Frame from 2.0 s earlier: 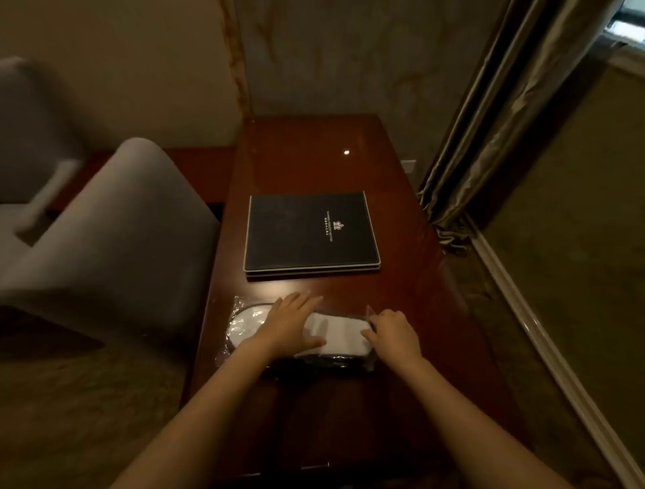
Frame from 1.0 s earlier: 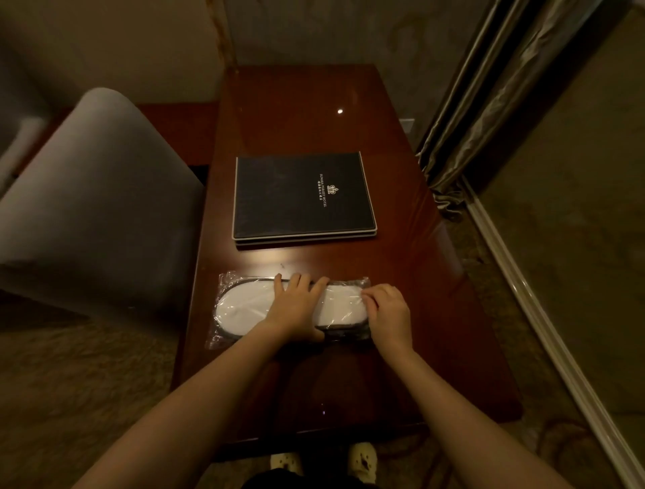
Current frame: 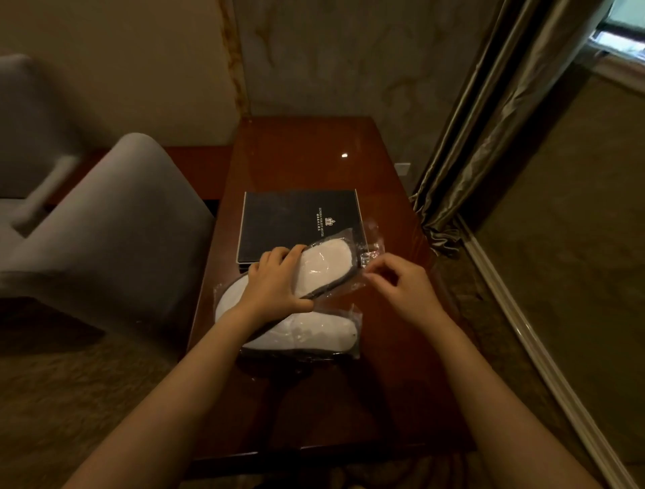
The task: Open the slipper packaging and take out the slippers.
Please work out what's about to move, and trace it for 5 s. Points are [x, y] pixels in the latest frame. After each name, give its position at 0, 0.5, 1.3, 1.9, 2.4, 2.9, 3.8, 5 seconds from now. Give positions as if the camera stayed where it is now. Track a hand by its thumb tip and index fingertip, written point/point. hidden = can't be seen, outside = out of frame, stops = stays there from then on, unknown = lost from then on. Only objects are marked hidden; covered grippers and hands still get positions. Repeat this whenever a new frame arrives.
white slipper with dark trim: [288, 281] [294, 294] [300, 304] [337, 298] [383, 272] [382, 193] [337, 229] [368, 232]
stacked pair of white slippers: [298, 332] [298, 332] [298, 332] [298, 332] [298, 332] [298, 332] [298, 332] [291, 306]
clear plastic slipper bag: [297, 280] [301, 294] [298, 300] [307, 292] [293, 274] [290, 271] [281, 256] [281, 256]
clear plastic slipper bag: [300, 334] [300, 334] [300, 334] [300, 334] [300, 334] [300, 334] [300, 334] [292, 307]
left hand: [316, 302]/[304, 245] [322, 317]/[317, 255] [322, 328]/[317, 259] [327, 326]/[331, 255] [302, 308]/[300, 249] [310, 290]/[289, 247] [327, 345]/[326, 292] [339, 315]/[324, 255]
right hand: [366, 274]/[361, 269] [368, 262]/[362, 252] [346, 276]/[333, 256] [360, 279]/[364, 257] [389, 255]/[378, 237] [400, 212]/[399, 195] [360, 264]/[365, 257] [364, 265]/[361, 263]

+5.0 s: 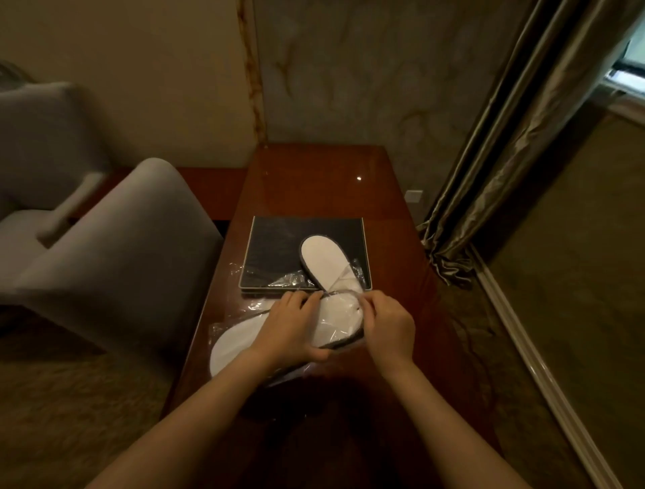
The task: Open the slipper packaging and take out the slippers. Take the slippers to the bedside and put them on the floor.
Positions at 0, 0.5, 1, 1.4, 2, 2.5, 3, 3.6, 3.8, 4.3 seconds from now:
white slipper with dark trim: [334, 272] [334, 272] [334, 272] [334, 272] [334, 272] [334, 272] [334, 272] [334, 272] [334, 272] [381, 237]
stacked pair of white slippers: [286, 337] [284, 327] [286, 319] [289, 329] [325, 331] [357, 298] [385, 295] [400, 248] [391, 249] [381, 252]
clear plastic slipper bag: [287, 338] [292, 323] [300, 313] [294, 329] [298, 335] [280, 337] [279, 347] [277, 356] [291, 376] [302, 380]
left hand: [333, 351]/[323, 287] [329, 341]/[311, 274] [326, 320]/[302, 259] [332, 351]/[319, 275] [325, 356]/[310, 286] [288, 337]/[278, 283] [297, 324]/[292, 283] [287, 353]/[279, 315] [292, 339]/[279, 306] [342, 295]/[331, 300]
right hand: [361, 301]/[358, 299] [374, 279]/[373, 269] [354, 303]/[360, 311] [345, 297]/[343, 277] [352, 302]/[348, 288] [380, 272]/[369, 261] [415, 274]/[405, 261] [438, 257]/[444, 248] [421, 265]/[427, 259] [401, 272]/[407, 267]

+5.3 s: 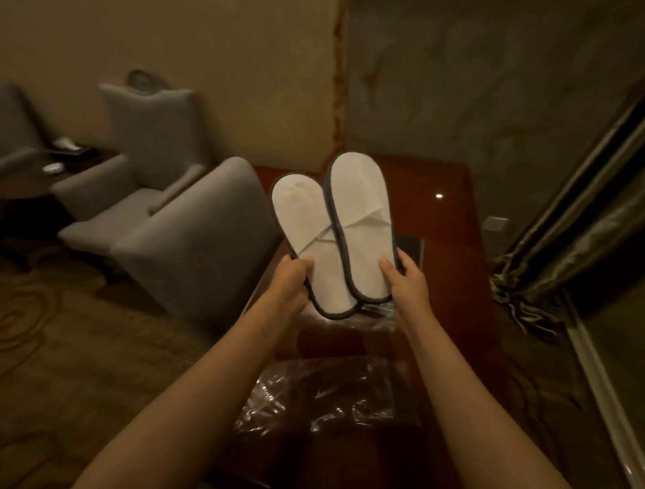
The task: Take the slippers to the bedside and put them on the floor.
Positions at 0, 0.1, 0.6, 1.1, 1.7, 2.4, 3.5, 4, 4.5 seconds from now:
white slipper with dark trim: [313, 245] [264, 252] outside outside outside outside outside outside outside
stacked pair of white slippers: [362, 227] [330, 223] [123, 261] outside outside outside outside outside outside
left hand: [312, 264]/[311, 252] [278, 268]/[276, 256] [24, 333]/[23, 327] outside outside outside outside outside outside
right hand: [381, 259]/[388, 245] [348, 256]/[354, 240] [105, 292]/[121, 274] outside outside outside outside outside outside

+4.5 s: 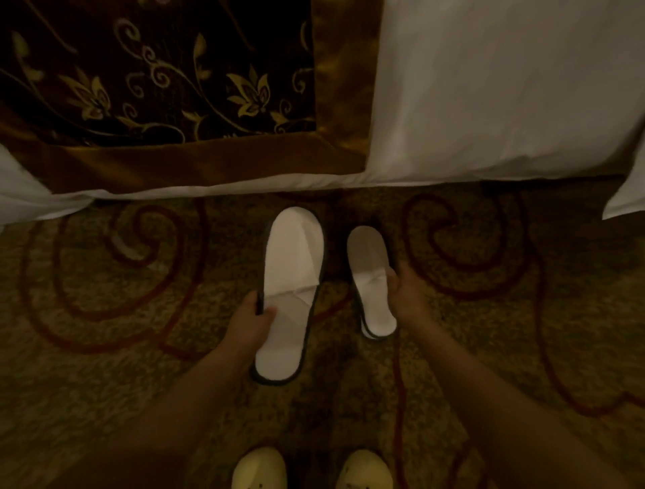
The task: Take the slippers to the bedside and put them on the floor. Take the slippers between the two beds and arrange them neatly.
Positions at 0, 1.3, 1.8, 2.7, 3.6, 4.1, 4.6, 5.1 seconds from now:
white slipper with dark trim: [289, 293] hidden hidden hidden hidden hidden outside outside

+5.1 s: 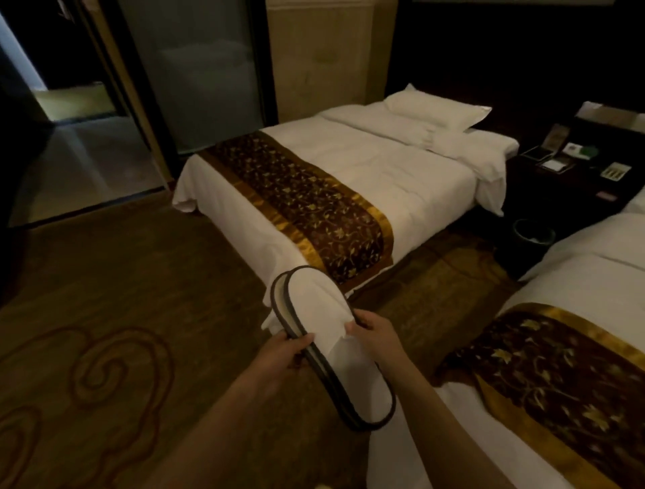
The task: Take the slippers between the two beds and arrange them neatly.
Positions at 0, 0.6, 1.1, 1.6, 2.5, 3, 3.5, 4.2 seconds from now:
white slipper with dark trim: [338, 345] [391, 229] [443, 203] [466, 233] [463, 281] stops
white slipper with dark trim: [307, 346] [372, 226] [426, 201] [454, 229] [442, 284] [444, 282] [448, 282] [442, 295]
left hand: [314, 335]/[314, 330] [376, 226]/[375, 224] [431, 200]/[432, 198] [452, 228]/[455, 227] [436, 281]/[437, 279] [438, 278]/[441, 278] [439, 264]/[434, 260] [427, 283]/[431, 279]
right hand: [347, 322]/[341, 318] [400, 217]/[402, 217] [453, 196]/[455, 198] [473, 228]/[475, 230] [467, 277]/[468, 274] [441, 273]/[442, 272] [449, 278]/[448, 278] [447, 306]/[455, 294]

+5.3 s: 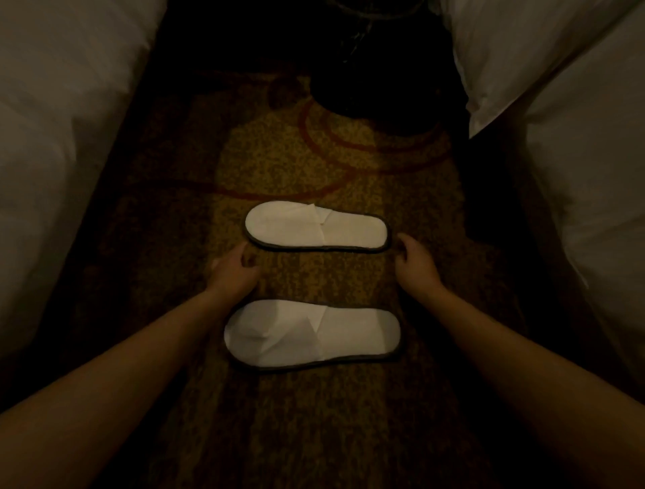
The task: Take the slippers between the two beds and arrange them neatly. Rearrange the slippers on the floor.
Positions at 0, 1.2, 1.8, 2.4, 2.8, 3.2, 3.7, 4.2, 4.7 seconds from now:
left hand: [259, 269]/[247, 240] [324, 322]/[280, 252] unknown
right hand: [398, 254]/[391, 241] outside unknown

